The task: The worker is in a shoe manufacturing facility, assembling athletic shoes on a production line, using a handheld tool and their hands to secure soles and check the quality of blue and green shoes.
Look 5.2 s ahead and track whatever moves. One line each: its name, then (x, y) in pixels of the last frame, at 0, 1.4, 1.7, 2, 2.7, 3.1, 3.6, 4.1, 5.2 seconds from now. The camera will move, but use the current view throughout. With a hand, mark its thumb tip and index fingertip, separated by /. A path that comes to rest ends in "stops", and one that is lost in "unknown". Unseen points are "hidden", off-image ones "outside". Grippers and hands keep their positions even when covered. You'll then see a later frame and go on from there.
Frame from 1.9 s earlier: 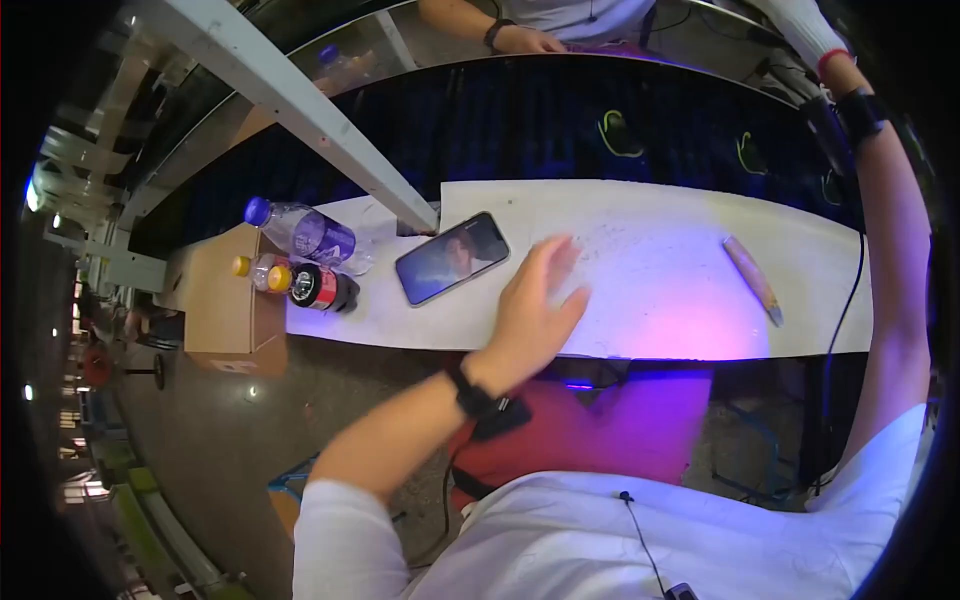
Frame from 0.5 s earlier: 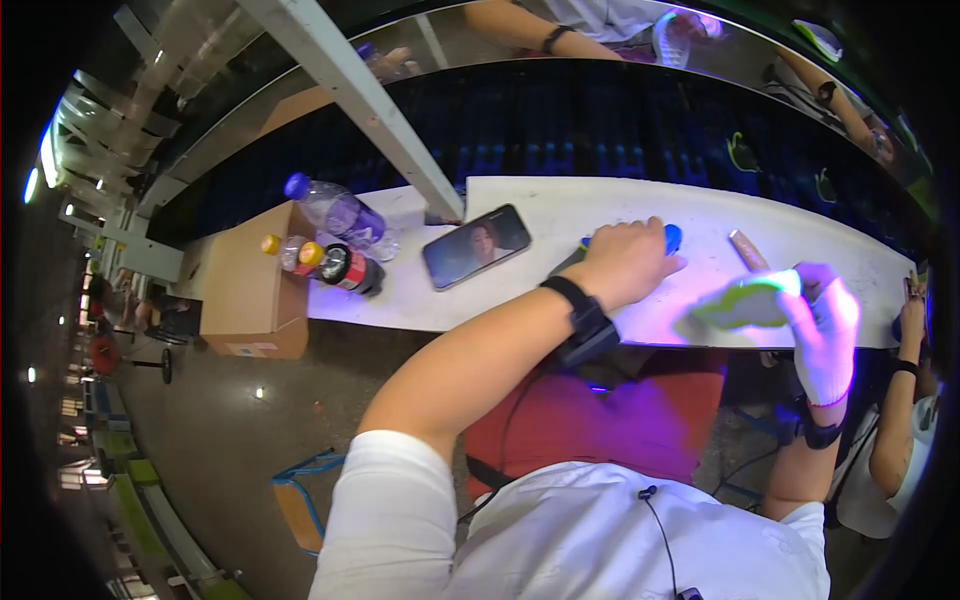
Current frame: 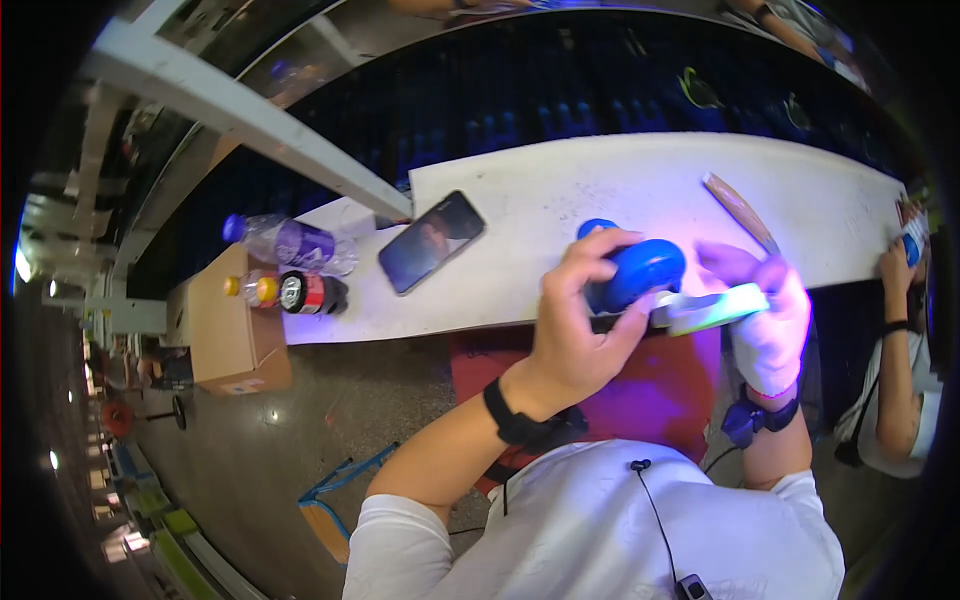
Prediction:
blue shoe upper on a last: (630, 270) (596, 304) (566, 306) (536, 315) (662, 303) (652, 300) (667, 290) (667, 241) (675, 206)
white and green shoe sole: (711, 309) (575, 372) (558, 362) (539, 365) (675, 359) (666, 362) (686, 354) (687, 279) (659, 206)
left hand: (647, 300)/(613, 268) (587, 399)/(560, 335) (526, 383)/(507, 340) (529, 376)/(494, 305) (637, 371)/(641, 316) (661, 379)/(634, 347) (679, 362)/(653, 338) (634, 316)/(637, 242) (654, 256)/(611, 203)
right hand: (737, 318)/(743, 288) (584, 372)/(602, 348) (567, 365)/(594, 326) (556, 359)/(570, 340) (667, 408)/(694, 308) (649, 393)/(678, 308) (688, 382)/(720, 320) (765, 249)/(727, 259) (648, 165)/(633, 173)

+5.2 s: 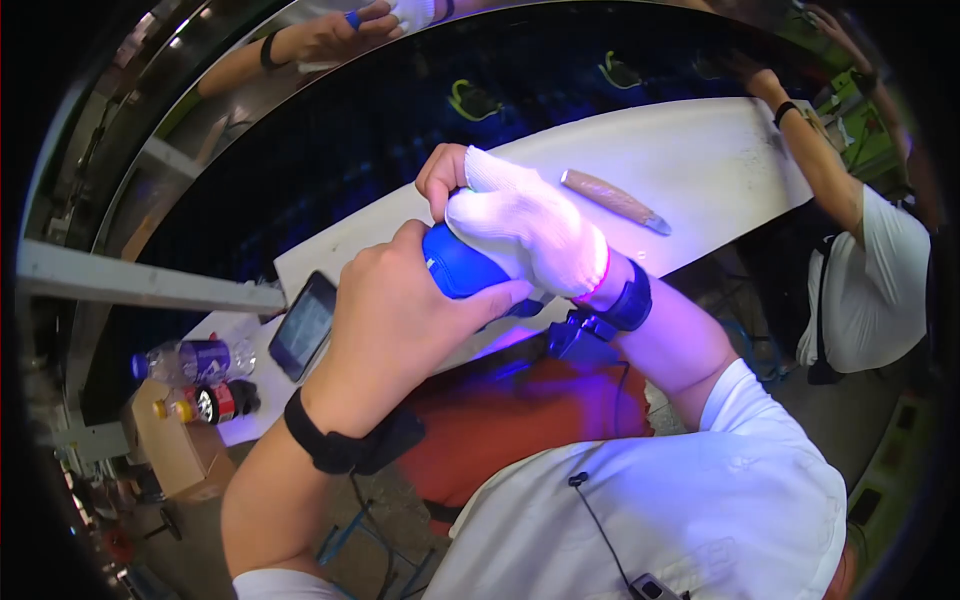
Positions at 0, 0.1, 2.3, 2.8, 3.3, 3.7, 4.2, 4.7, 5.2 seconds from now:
blue shoe upper on a last: (468, 265) (492, 260) hidden hidden hidden hidden hidden hidden hidden
white and green shoe sole: (487, 244) (515, 240) hidden hidden hidden hidden hidden hidden hidden
blue shoe upper on a last: (474, 102) (474, 102) (474, 102) (414, 133) (442, 329) (451, 294) (466, 337) (479, 363) (483, 372)
white and green shoe sole: hidden hidden hidden hidden hidden (610, 207) (601, 316) (519, 396) (517, 421)
left hand: (502, 295)/(445, 252) (522, 292)/(453, 246) (447, 234)/(442, 179) (403, 125)/(421, 111) (425, 352)/(447, 311) (507, 254)/(468, 247) (518, 345)/(488, 318) (508, 434)/(466, 408) (504, 452)/(466, 423)
right hand: (443, 217)/(444, 222) (469, 212)/(465, 214) outside unknown

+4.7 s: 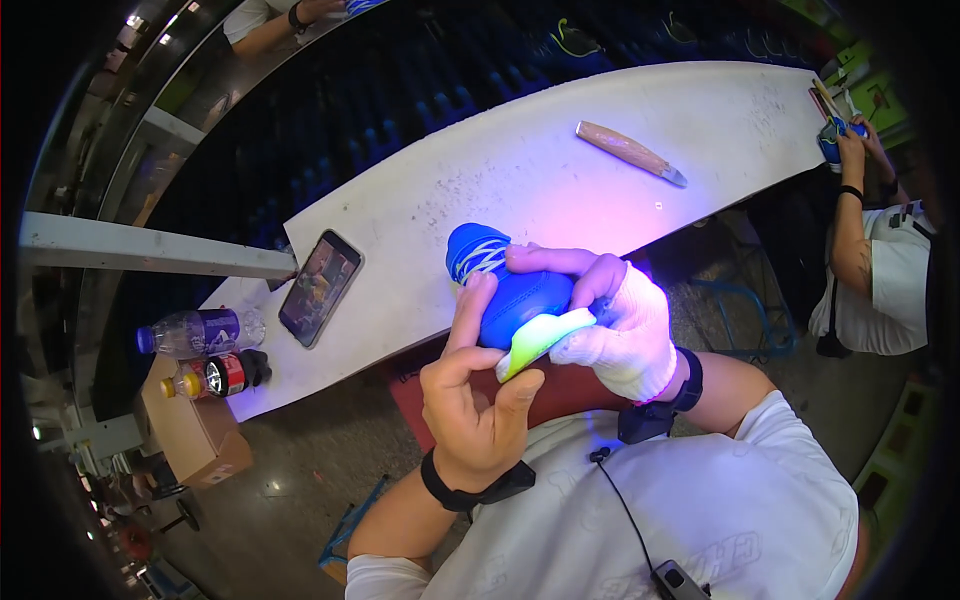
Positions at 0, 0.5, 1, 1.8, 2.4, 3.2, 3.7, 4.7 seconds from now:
blue shoe upper on a last: (510, 288) (511, 303) (471, 313) (425, 345) (439, 325) (526, 277) (617, 235) (462, 253)
white and green shoe sole: (546, 337) (544, 365) (490, 378) (456, 384) (481, 374) (589, 339) (633, 279) (528, 198)
left hand: (536, 378)/(490, 353) (532, 399)/(491, 368) (444, 405)/(429, 356) (443, 415)/(387, 356) (450, 414)/(405, 326) (585, 348)/(544, 335) (592, 300)/(578, 278) (499, 284)/(458, 233)
right hand: (557, 344)/(575, 313) (550, 386)/(579, 336) (502, 371)/(519, 336) (471, 374)/(483, 330) (490, 366)/(507, 304) (569, 379)/(570, 297) (654, 297)/(638, 243) (527, 120)/(507, 150)

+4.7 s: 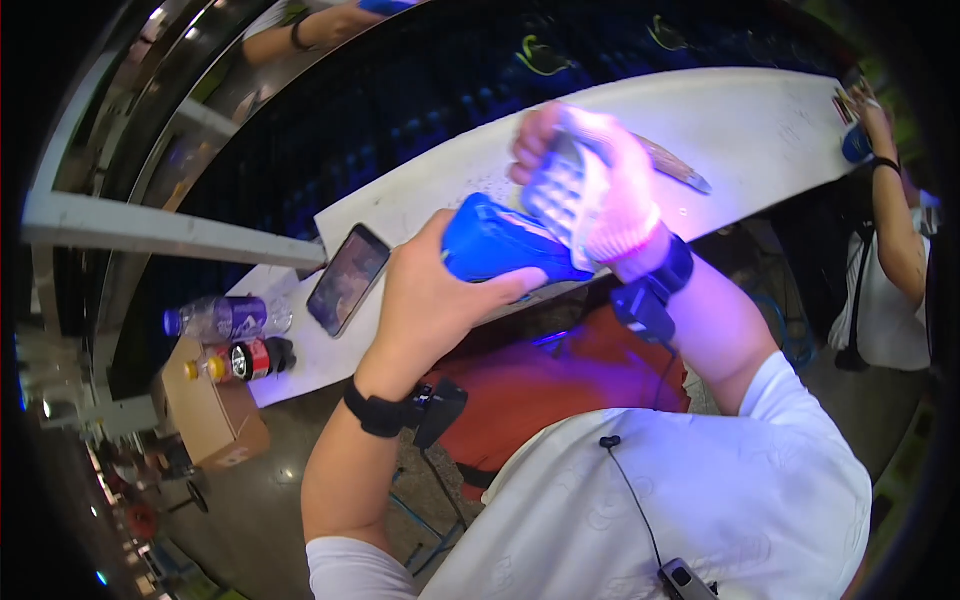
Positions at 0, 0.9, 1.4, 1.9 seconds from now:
blue shoe upper on a last: (502, 244) (641, 284) (504, 299) (501, 310)
white and green shoe sole: (567, 195) (666, 264) (538, 322) (535, 334)
left hand: (535, 278)/(496, 227) (631, 319)/(613, 247) (510, 346)/(461, 292) (502, 346)/(458, 302)
right hand: (568, 119)/(548, 148) (666, 307)/(623, 207) (562, 341)/(548, 244) (562, 337)/(547, 265)

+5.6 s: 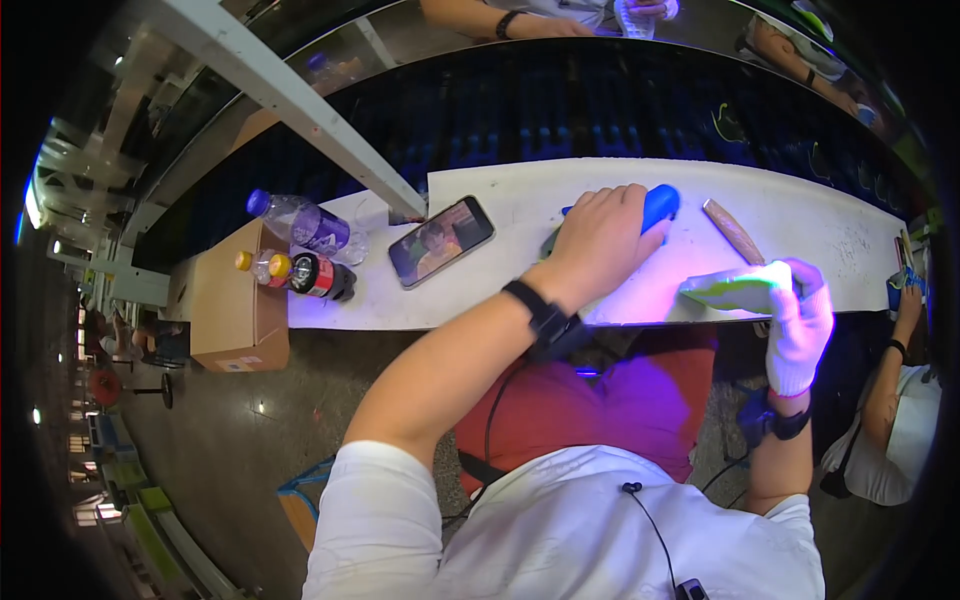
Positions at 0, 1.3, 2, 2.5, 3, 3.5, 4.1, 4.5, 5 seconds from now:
blue shoe upper on a last: (622, 220) (655, 302) (608, 297) (560, 304) (551, 309) (653, 305) (648, 300) (698, 296) (692, 280)
white and green shoe sole: (738, 289) (645, 373) (580, 354) (556, 351) (551, 356) (667, 368) (675, 379) (701, 353) (683, 322)
left hand: (658, 233)/(630, 219) (634, 392)/(598, 367) (588, 375)/(562, 317) (520, 361)/(506, 289) (528, 380)/(510, 288) (629, 372)/(631, 326) (663, 381)/(641, 360) (661, 348)/(657, 324) (636, 322)/(652, 271)
right hand: (778, 284)/(777, 269) (646, 388)/(681, 358) (582, 360)/(604, 340) (579, 332)/(578, 298) (561, 352)/(583, 340) (659, 403)/(685, 315) (648, 404)/(670, 320) (736, 354)/(736, 318) (743, 320)/(728, 297)

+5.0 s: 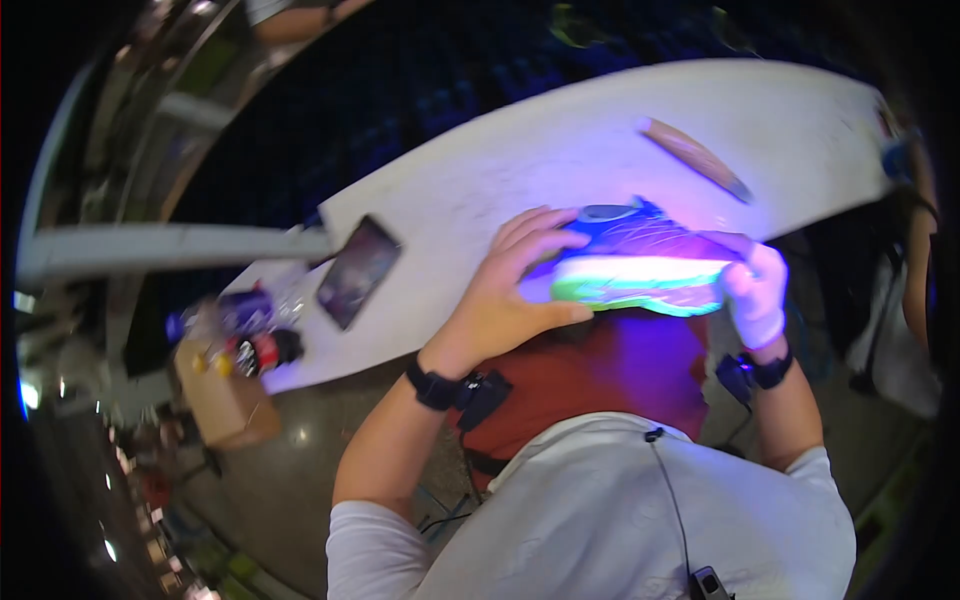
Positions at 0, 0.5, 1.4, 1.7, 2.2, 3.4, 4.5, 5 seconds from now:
blue shoe upper on a last: (638, 237) (529, 281) (599, 241) (652, 353) (510, 326) (520, 312) hidden hidden
white and green shoe sole: (642, 285) (584, 257) (616, 222) (662, 311) (531, 363) (552, 343) hidden hidden
left hand: (582, 304)/(582, 242) (575, 339)/(522, 225) (618, 269)/(549, 191) (635, 342)/(612, 292) (533, 396)/(466, 317) (516, 353)/(477, 322) (463, 401)/(449, 376) (499, 77)/(444, 77)
right hand: (717, 264)/(694, 231) (539, 280)/(520, 226) (619, 167)/(562, 155) (658, 341)/(616, 277) (567, 354)/(559, 257) (580, 339)/(578, 273) unknown

